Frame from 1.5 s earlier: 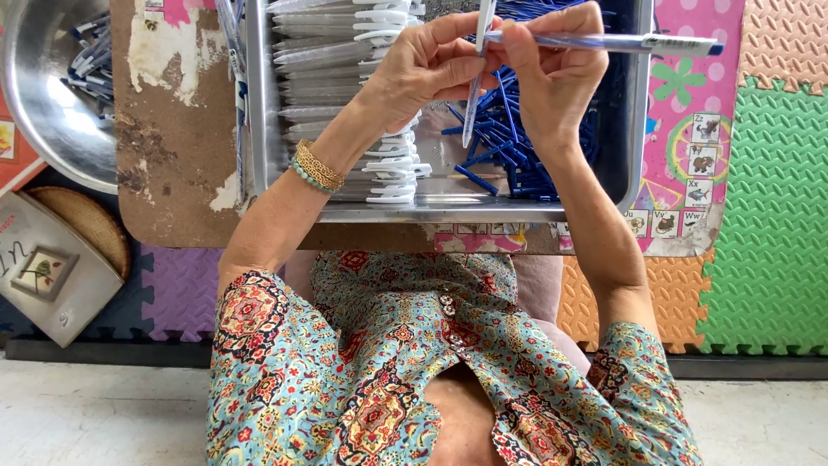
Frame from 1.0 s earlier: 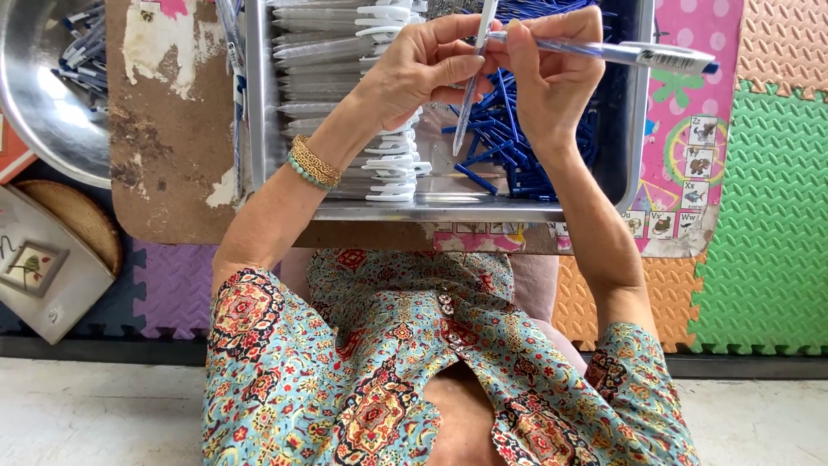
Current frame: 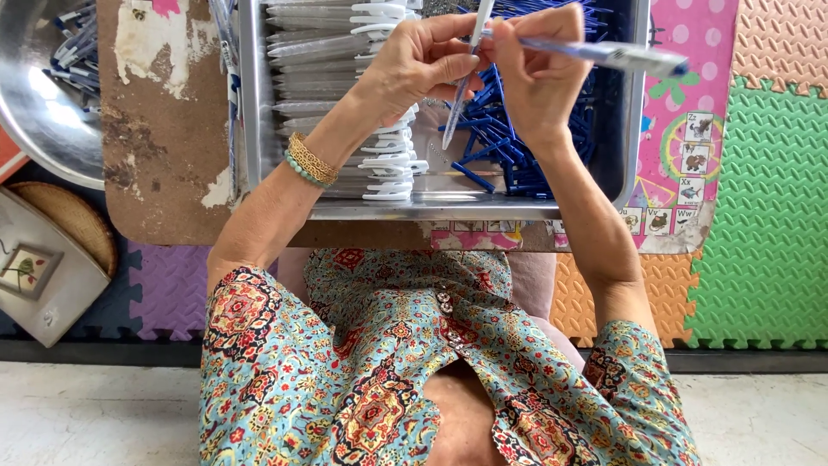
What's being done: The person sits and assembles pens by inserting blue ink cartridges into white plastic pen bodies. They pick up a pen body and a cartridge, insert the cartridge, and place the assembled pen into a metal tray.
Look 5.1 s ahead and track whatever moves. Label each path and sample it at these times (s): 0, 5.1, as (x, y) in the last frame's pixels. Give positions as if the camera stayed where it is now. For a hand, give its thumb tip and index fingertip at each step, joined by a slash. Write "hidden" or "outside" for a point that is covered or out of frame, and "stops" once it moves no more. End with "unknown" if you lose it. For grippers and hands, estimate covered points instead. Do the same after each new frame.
clear pen with blue button and barcode: (589, 52) outside
left hand: (477, 66)/(491, 23) outside
right hand: (498, 24)/(520, 27) outside

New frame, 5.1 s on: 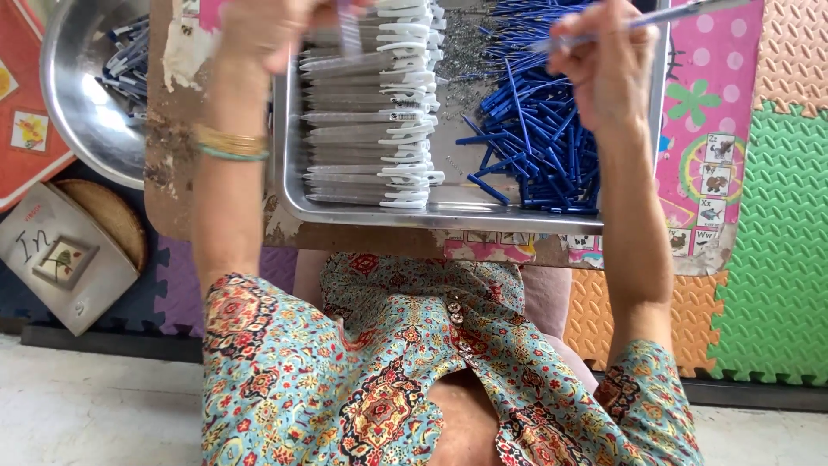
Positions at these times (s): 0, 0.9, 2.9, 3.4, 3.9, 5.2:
clear pen with blue button and barcode: (647, 19) (611, 37) (622, 49) (586, 54) (605, 47) (618, 37)
clear pen with white clip: (348, 26) (487, 56) (467, 60) (451, 61) (435, 62) hidden
left hand: outside (495, 53)/(508, 23) (474, 54)/(490, 53) unknown
right hand: (602, 6)/(578, 21) (523, 21)/(533, 17) (588, 71)/(585, 83) (547, 50)/(534, 51) (578, 28)/(581, 35) (599, 18)/(622, 58)

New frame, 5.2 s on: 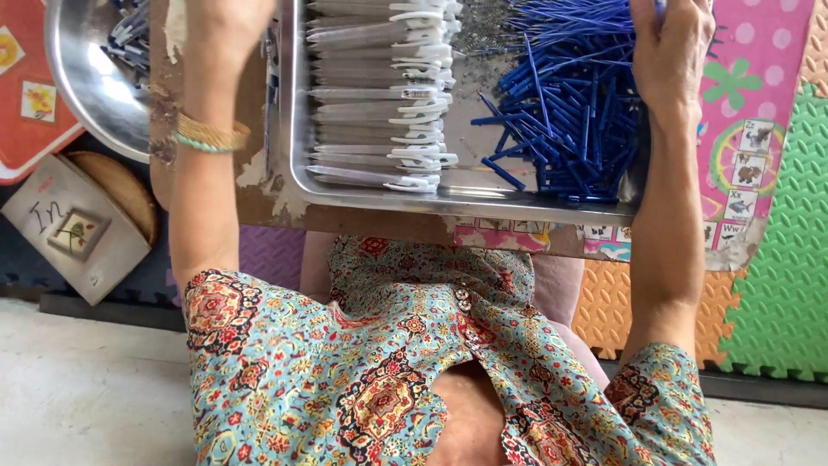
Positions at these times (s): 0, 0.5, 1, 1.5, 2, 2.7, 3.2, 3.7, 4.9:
clear pen with blue button and barcode: (660, 6) outside (555, 7) outside outside (640, 13) (553, 99) outside (589, 13)
clear pen with white clip: hidden (257, 23) (451, 22) (515, 38) (508, 30) (500, 28) (497, 42) (502, 55) (551, 1)
right hand: outside/(661, 31) outside outside/(476, 8) outside/(533, 21) outside outside (505, 17)/(523, 36) outside outside/(534, 15)

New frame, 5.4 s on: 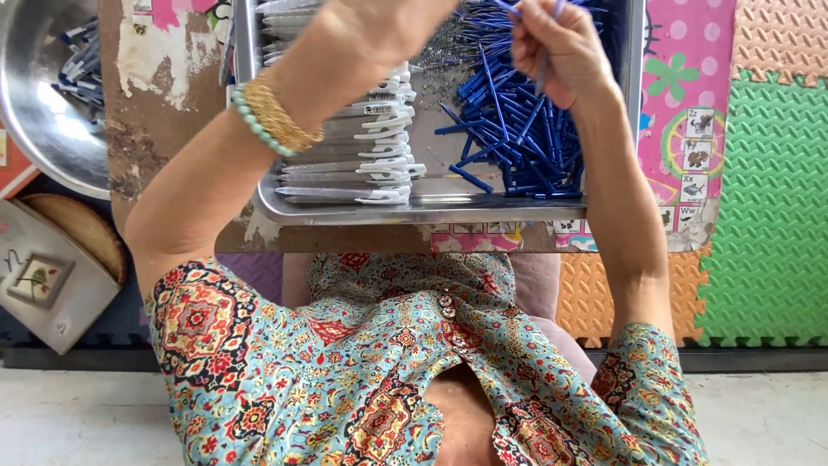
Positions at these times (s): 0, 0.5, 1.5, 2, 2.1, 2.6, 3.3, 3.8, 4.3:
clear pen with blue button and barcode: (555, 19) (570, 15) (593, 6) (599, 13) (599, 12) outside outside (562, 12) (586, 19)
clear pen with white clip: (445, 21) (393, 26) hidden hidden hidden hidden hidden hidden hidden
clear pen with white clip: (229, 138) (229, 138) (229, 138) (239, 132) (240, 132) (353, 19) (437, 40) (442, 42) (448, 46)
right hand: (523, 12)/(518, 23) (565, 9)/(561, 19) outside outside/(572, 15) outside/(558, 10) outside outside (478, 1)/outside outside

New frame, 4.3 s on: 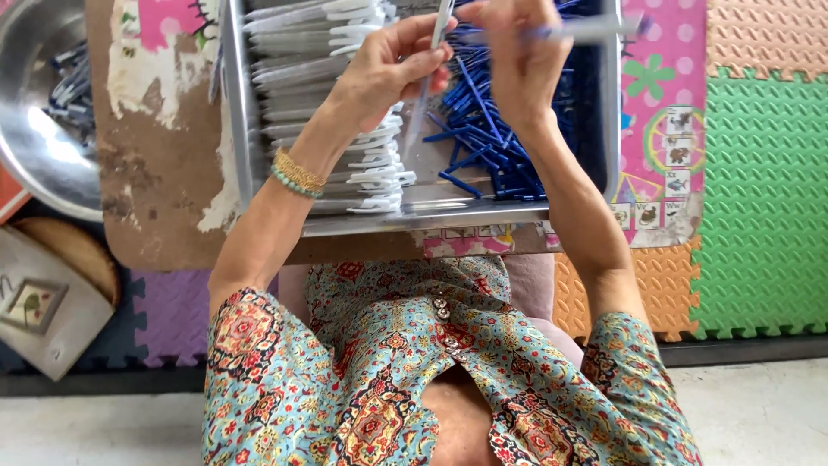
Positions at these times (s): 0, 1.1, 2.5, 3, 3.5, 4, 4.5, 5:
clear pen with blue button and barcode: (563, 31) outside (509, 22) (492, 39) (471, 28) (443, 13) (396, 50) (486, 37)
clear pen with white clip: (431, 62) (434, 64) hidden (335, 68) hidden hidden hidden hidden
clear pen with white clip: (216, 62) (216, 62) (216, 62) (216, 62) (217, 47) (217, 33) (220, 41) (159, 12)
left hand: (443, 58)/(455, 23) (443, 91)/(461, 45) unknown
right hand: (491, 7)/(485, 13) outside (501, 48)/(506, 43) (498, 55)/(508, 50) outside/(541, 0) (434, 47)/(425, 19) (399, 86)/(387, 64) (485, 1)/(460, 55)

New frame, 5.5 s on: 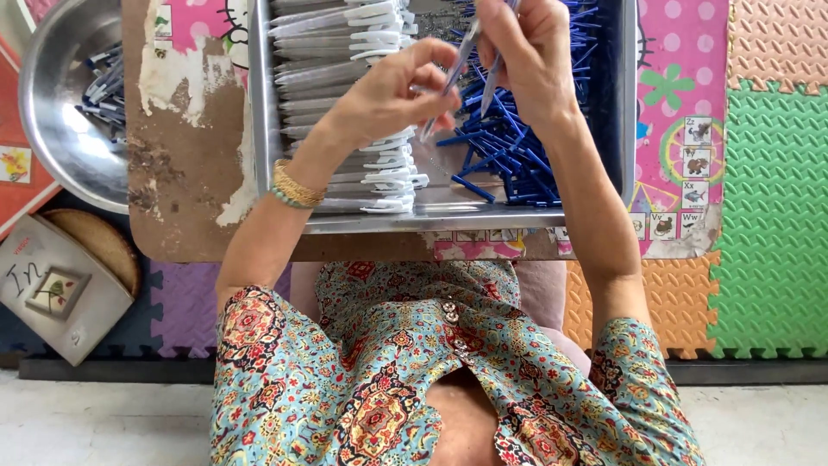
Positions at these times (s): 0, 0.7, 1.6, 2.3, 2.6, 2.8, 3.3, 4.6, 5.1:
clear pen with blue button and barcode: (501, 45) (559, 2) (564, 29) (554, 36) (488, 122) (543, 63) (525, 17) (521, 46) (550, 49)
clear pen with white clip: (453, 71) (446, 59) (444, 65) (445, 63) (443, 70) (443, 72) (456, 100) (427, 68) hidden
left hand: (454, 101)/(460, 73) (445, 65)/(464, 35) (445, 70)/(462, 28) (449, 69)/(464, 26) (450, 69)/(465, 34) (451, 75)/(468, 44) (461, 105)/(484, 73) (447, 68)/(451, 65) unknown
right hand: (485, 8)/(477, 45) (518, 4)/(494, 1) (472, 29)/(488, 27) (466, 32)/(479, 33) (450, 63)/(458, 62) (493, 36)/(481, 37) (496, 12)/(485, 41) (501, 39)/(473, 55) (513, 45)/(507, 49)

